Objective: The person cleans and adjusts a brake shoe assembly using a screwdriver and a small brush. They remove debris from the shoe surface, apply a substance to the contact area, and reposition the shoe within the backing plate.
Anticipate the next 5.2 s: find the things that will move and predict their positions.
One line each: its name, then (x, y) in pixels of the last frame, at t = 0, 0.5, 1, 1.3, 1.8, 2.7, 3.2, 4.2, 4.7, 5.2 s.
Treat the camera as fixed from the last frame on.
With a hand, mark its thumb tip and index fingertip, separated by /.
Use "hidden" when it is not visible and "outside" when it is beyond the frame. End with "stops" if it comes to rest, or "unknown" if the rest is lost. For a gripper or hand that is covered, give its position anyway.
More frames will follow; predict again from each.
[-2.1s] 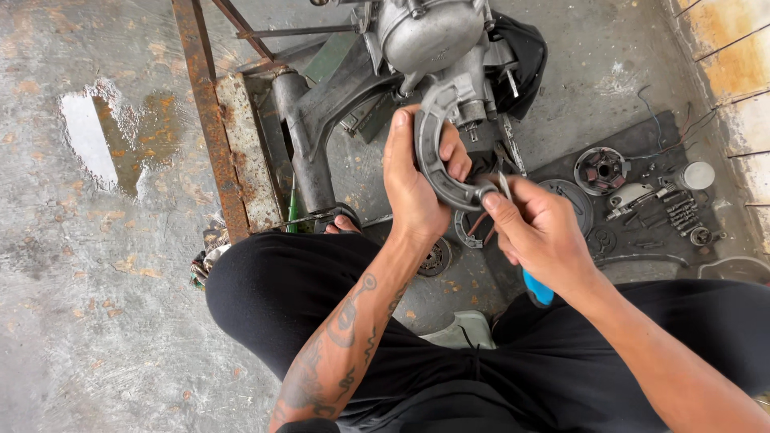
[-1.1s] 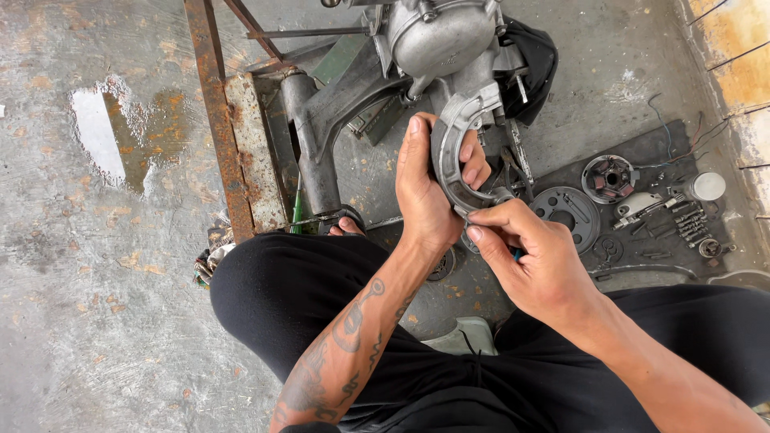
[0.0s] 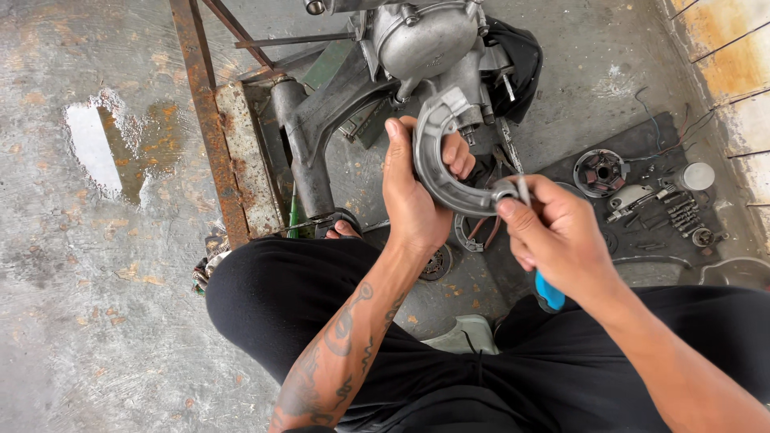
left hand: (390, 124)/(427, 143) (390, 123)/(429, 139) (402, 124)/(432, 137) (408, 125)/(434, 138) (407, 127)/(433, 140) (411, 135)/(430, 141) (414, 138)/(432, 142) (418, 131)/(437, 133) (414, 129)/(441, 131) (424, 136)/(443, 132)
right hand: (505, 204)/(496, 195) (521, 187)/(505, 181) (506, 199)/(492, 197) (510, 195)/(495, 197) (510, 195)/(495, 197) (507, 197)/(491, 197) (507, 197)/(490, 196) (505, 197)/(490, 193) (508, 192)/(493, 194) (503, 197)/(488, 213)

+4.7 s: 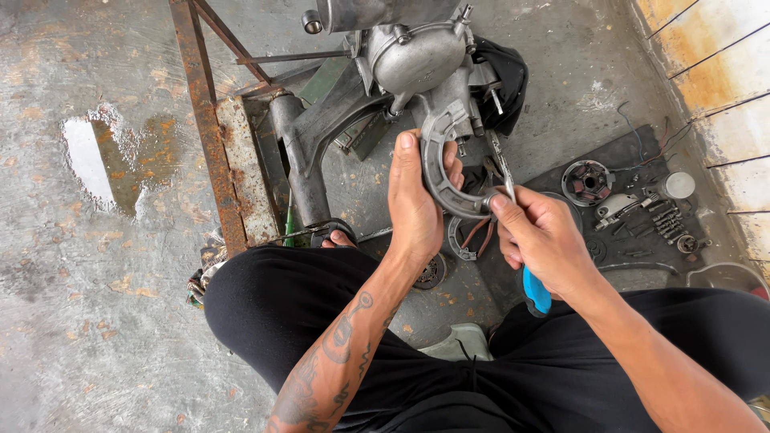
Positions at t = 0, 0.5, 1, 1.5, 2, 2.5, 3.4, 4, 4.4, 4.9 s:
curved metal brake shoe: (434, 172) (437, 172) (440, 174) (441, 174) (454, 169) (478, 158) (505, 175) (491, 178) (497, 173) (491, 166)
blue-handled screwdriver: (529, 271) (527, 276) (526, 277) (525, 278) (527, 281) (544, 272) (558, 285) (511, 209) (538, 193) (535, 195)
left hand: (407, 140)/(432, 142) (416, 146)/(434, 143) (418, 146)/(435, 143) (419, 148)/(437, 145) (434, 146)/(453, 148) (468, 153)/(473, 161) (513, 186)/(507, 208) (501, 180)/(498, 197) (493, 184)/(487, 142) (483, 171)/(479, 162)
right hand: (497, 199)/(483, 202) (492, 204)/(479, 220) (487, 206)/(482, 231) (487, 207)/(479, 230) (483, 211)/(472, 228) (517, 199)/(505, 198) (511, 224)/(520, 217) (515, 217)/(508, 222) (544, 202)/(526, 199) (543, 201)/(523, 210)

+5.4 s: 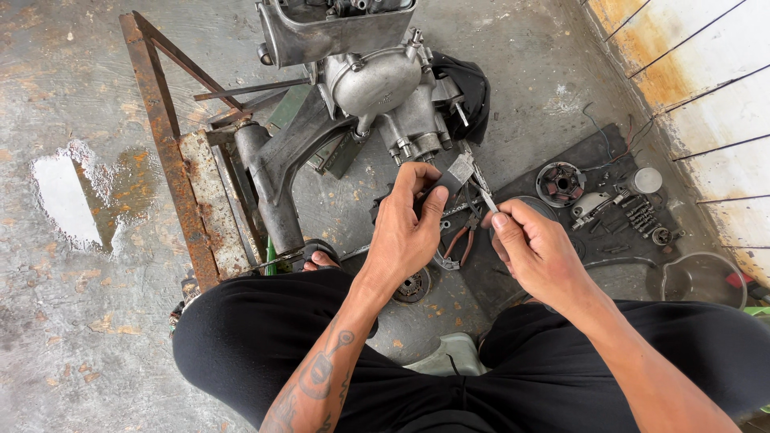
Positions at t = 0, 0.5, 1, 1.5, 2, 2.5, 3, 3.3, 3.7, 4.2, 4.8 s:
curved metal brake shoe: (449, 184) (449, 185) (448, 187) (437, 192) (434, 189) (432, 190) (436, 190) (435, 188) (435, 188) (443, 186) (459, 197)
left hand: (438, 187)/(436, 180) (438, 188)/(438, 180) (446, 188)/(439, 185) (449, 190)/(431, 198) (438, 193)/(433, 189) (446, 197)/(430, 178) (447, 192)/(436, 180) (447, 195)/(434, 179) (447, 195)/(434, 177) (452, 188)/(439, 184) (459, 199)/(459, 191)

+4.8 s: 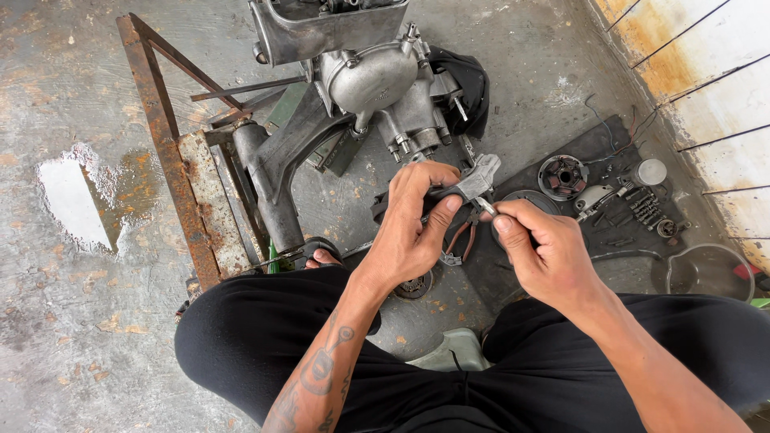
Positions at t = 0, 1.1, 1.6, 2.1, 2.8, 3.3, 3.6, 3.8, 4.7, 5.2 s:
curved metal brake shoe: (455, 192) (469, 209) (450, 192) (457, 193) (465, 198) (467, 208) (469, 228) (464, 226) (447, 188) (449, 188)
blue-handled screwdriver: hidden hidden hidden (544, 265) (517, 254) (545, 248) (553, 245) (535, 244) (490, 289) (465, 278)
left hand: (455, 195)/(455, 186) (472, 221)/(476, 219) (449, 197)/(451, 192) (466, 201)/(466, 170) (474, 210)/(471, 183) (478, 201)/(478, 174) (477, 204)/(478, 180) (469, 214)/(469, 187) (445, 194)/(444, 178) (454, 194)/(446, 185)
right hand: (502, 217)/(487, 223) (496, 235)/(487, 267) (499, 218)/(481, 244) (516, 205)/(510, 178) (519, 197)/(509, 187) (528, 193)/(521, 196) (527, 193)/(520, 204) (514, 202)/(508, 208) (482, 264)/(485, 274) (500, 268)/(505, 270)

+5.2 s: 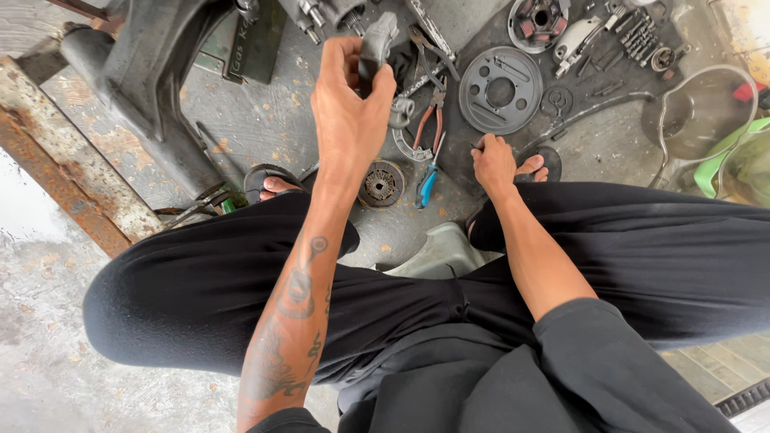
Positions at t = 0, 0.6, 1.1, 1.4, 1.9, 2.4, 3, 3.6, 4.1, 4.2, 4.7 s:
curved metal brake shoe: (375, 60) (389, 63) (403, 66) (408, 64) (412, 71) (404, 68) (382, 47) (358, 68) (381, 110) (390, 114) (398, 134)
small thin dark tool: hidden (476, 74) (455, 65) (460, 63) (458, 65) (438, 68) (460, 71) (491, 23) (458, 52) (449, 67) (451, 84)
left hand: (384, 68)/(371, 57) (404, 85)/(407, 45) (433, 102)/(429, 48) (433, 100)/(425, 51) (435, 102)/(428, 47) (416, 96)/(410, 34) (395, 73)/(386, 28) (328, 40)/outside (363, 65)/(384, 36) (378, 70)/(402, 45) (390, 68)/(423, 82)
right hand: (475, 150)/(481, 151) (474, 81)/(472, 60) (449, 55)/(448, 47) (454, 52)/(454, 48) (444, 51)/(448, 51) (442, 55)/(432, 48) (438, 65)/(429, 57) (484, 25)/(481, 3) (454, 60)/(452, 38) (438, 69)/(434, 54) (427, 81)/(420, 72)

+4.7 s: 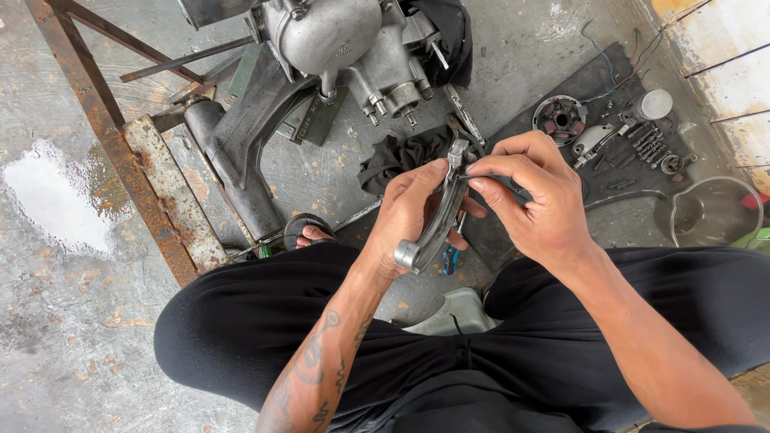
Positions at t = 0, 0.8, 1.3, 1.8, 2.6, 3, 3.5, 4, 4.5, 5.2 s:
curved metal brake shoe: (444, 210) (448, 199) (449, 193) (459, 188) (438, 176) (430, 178) (435, 183) (446, 188) (450, 179) (429, 184)
small thin dark tool: (494, 180) (485, 171) (484, 169) (496, 176) (516, 187) (503, 148) (489, 168) (487, 181) (484, 184) (509, 146)
left hand: (445, 162)/(469, 174) (437, 170)/(449, 139) (449, 173)/(454, 158) (460, 168)/(468, 161) (427, 162)/(423, 123) (417, 154)/(419, 114) (424, 165)/(434, 131) (439, 167)/(448, 142) (436, 174)/(445, 150) (418, 155)/(425, 131)
right hand: (475, 176)/(471, 169) (470, 170)/(472, 161) (473, 168)/(474, 161) (480, 173)/(482, 178) (506, 181)/(496, 187) (508, 152)/(503, 138) (487, 162)/(475, 154) (475, 163)/(473, 156) (459, 163)/(452, 155) (505, 152)/(510, 131)

